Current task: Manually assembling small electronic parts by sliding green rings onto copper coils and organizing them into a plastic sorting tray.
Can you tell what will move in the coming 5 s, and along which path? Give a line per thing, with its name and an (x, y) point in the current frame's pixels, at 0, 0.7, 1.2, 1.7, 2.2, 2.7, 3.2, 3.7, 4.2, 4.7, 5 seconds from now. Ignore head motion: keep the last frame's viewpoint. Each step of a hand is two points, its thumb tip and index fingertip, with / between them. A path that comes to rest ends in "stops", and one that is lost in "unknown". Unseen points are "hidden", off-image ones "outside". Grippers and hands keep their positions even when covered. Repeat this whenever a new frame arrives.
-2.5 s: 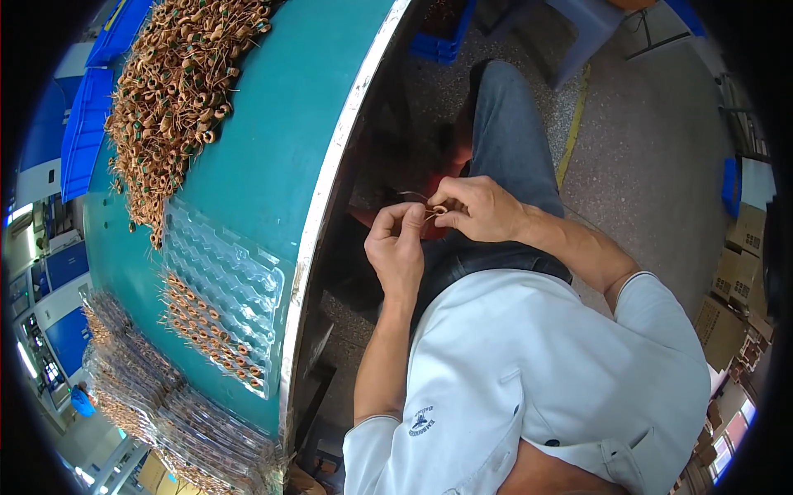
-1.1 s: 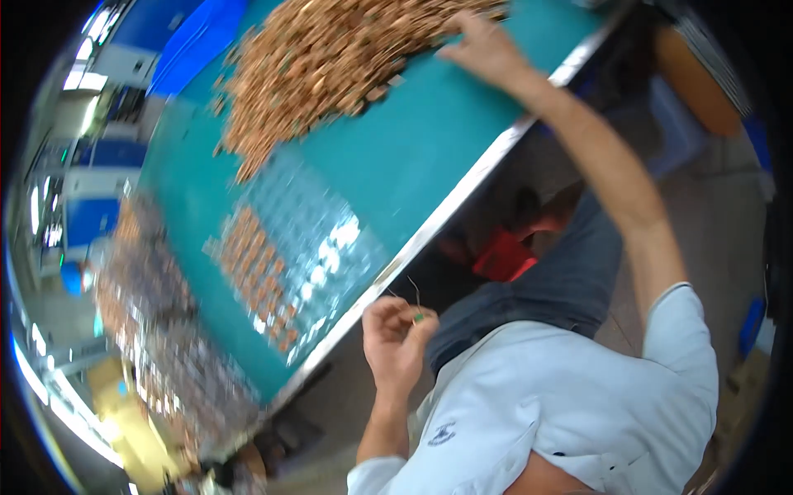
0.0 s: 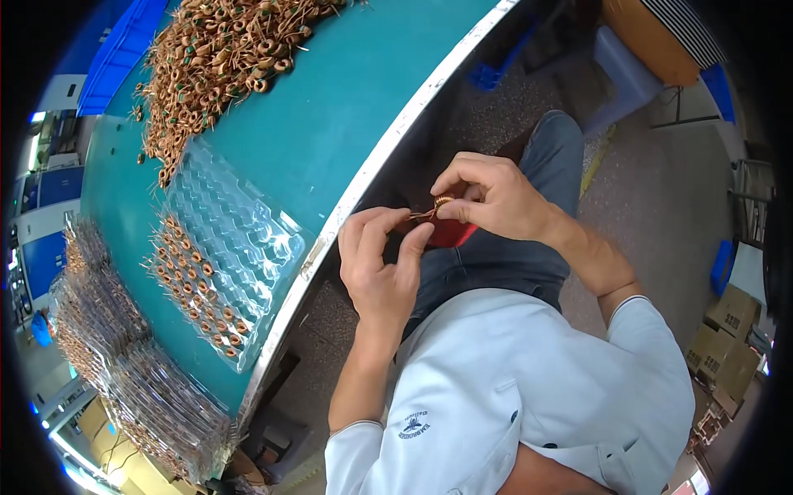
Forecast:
copper coil with green ring: (442, 204) (479, 228) (478, 215) (479, 214) (477, 217) (477, 218) (479, 220) (476, 219) (462, 225) (463, 246) (426, 268)
left hand: (425, 229)/(404, 215) (449, 226)/(445, 231) (455, 229)/(458, 225) (454, 222)/(450, 215) (464, 228)/(457, 211) (460, 231)/(453, 215) (468, 231)/(469, 214) (466, 220)/(462, 214) (468, 228)/(463, 214) (475, 252)/(467, 251) (440, 277)/(438, 268)
right hand: (444, 207)/(439, 190) (480, 233)/(478, 224) (478, 216)/(472, 205) (479, 218)/(477, 208) (477, 226)/(472, 212) (479, 228)/(472, 212) (480, 230)/(475, 217) (475, 227)/(475, 216) (475, 231)/(468, 215) (462, 231)/(464, 231) (420, 88)/(419, 95)

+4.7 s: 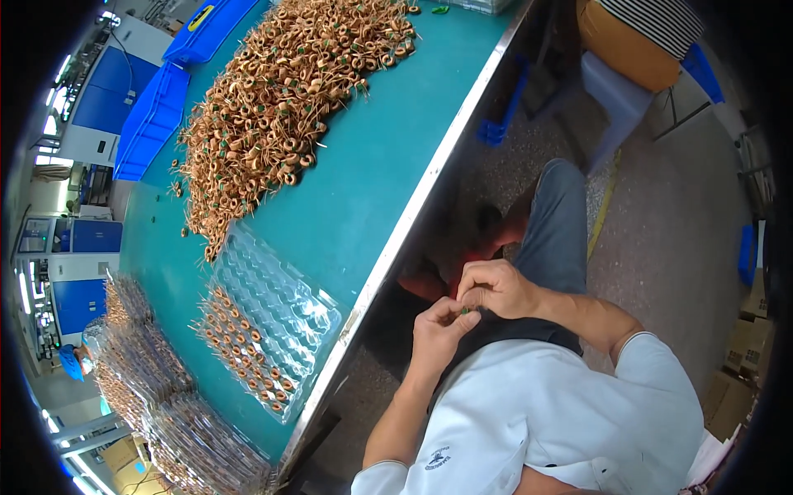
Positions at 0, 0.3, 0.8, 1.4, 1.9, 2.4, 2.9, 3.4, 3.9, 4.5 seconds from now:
copper coil with green ring: (466, 309) (437, 331) hidden hidden hidden hidden hidden hidden hidden hidden
copper coil with green ring: hidden hidden hidden (413, 156) (465, 293) (479, 280) (482, 275) (483, 280) (486, 286) (481, 286)
left hand: (478, 313)/(471, 313) (448, 337)/(447, 329) (266, 402)/(263, 407) (247, 350)/(238, 348) (453, 298)/(456, 292) (459, 293)/(454, 289) (458, 284)/(460, 279) (471, 289)/(468, 285) (473, 292)/(467, 289) (473, 286)/(455, 269)
right hand: (462, 299)/(464, 298) (412, 191)/(412, 195) (347, 110)/(331, 101) (407, 171)/(406, 158) (467, 312)/(461, 288) (477, 293)/(480, 276) (479, 284)/(479, 269) (483, 280)/(488, 278) (483, 300)/(487, 285) (476, 300)/(484, 284)

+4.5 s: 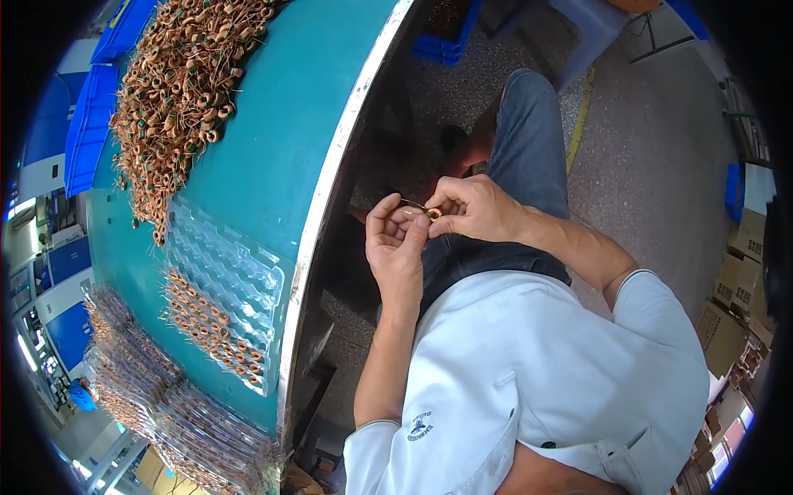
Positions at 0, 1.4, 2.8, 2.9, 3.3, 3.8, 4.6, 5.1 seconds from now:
copper coil with green ring: (434, 214) (429, 231) hidden hidden hidden hidden (236, 330) (236, 330)
copper coil with green ring: hidden hidden hidden hidden hidden outside (418, 230) (408, 216)
left hand: (423, 216)/(399, 197) (439, 239)/(428, 239) (214, 334)/(195, 333) (191, 340)/(177, 342) (206, 333)/(204, 338) (197, 345)/(191, 347) (390, 243)/(393, 238) (413, 247)/(396, 221)
right hand: (430, 232)/(439, 211) (411, 219)/(415, 218) outside outside outside outside (417, 233)/(410, 230) (409, 215)/(403, 210)

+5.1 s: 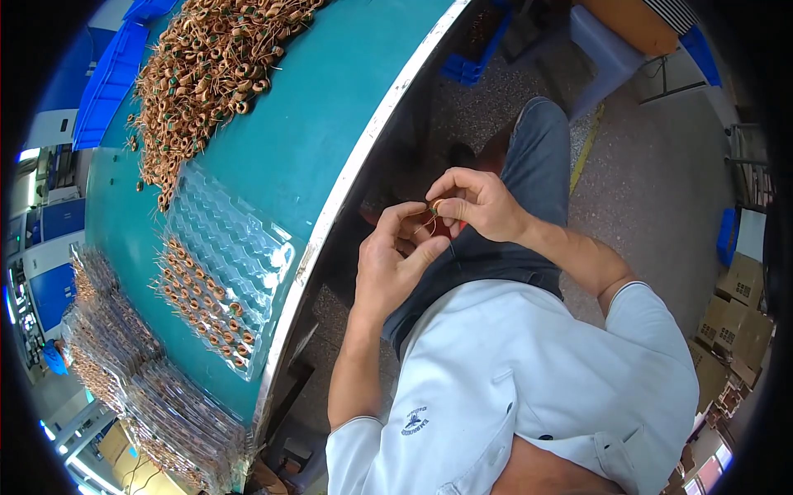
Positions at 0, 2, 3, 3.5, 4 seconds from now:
copper coil with green ring: (436, 207) (430, 234) (428, 226) (286, 321) hidden
left hand: (437, 236)/(424, 211) (434, 235)/(439, 230) (428, 235)/(433, 228) (289, 322)/(276, 316) (234, 324)/(231, 325)
right hand: (439, 206)/(432, 201) (429, 217)/(418, 211) (432, 158)/(433, 162) outside outside

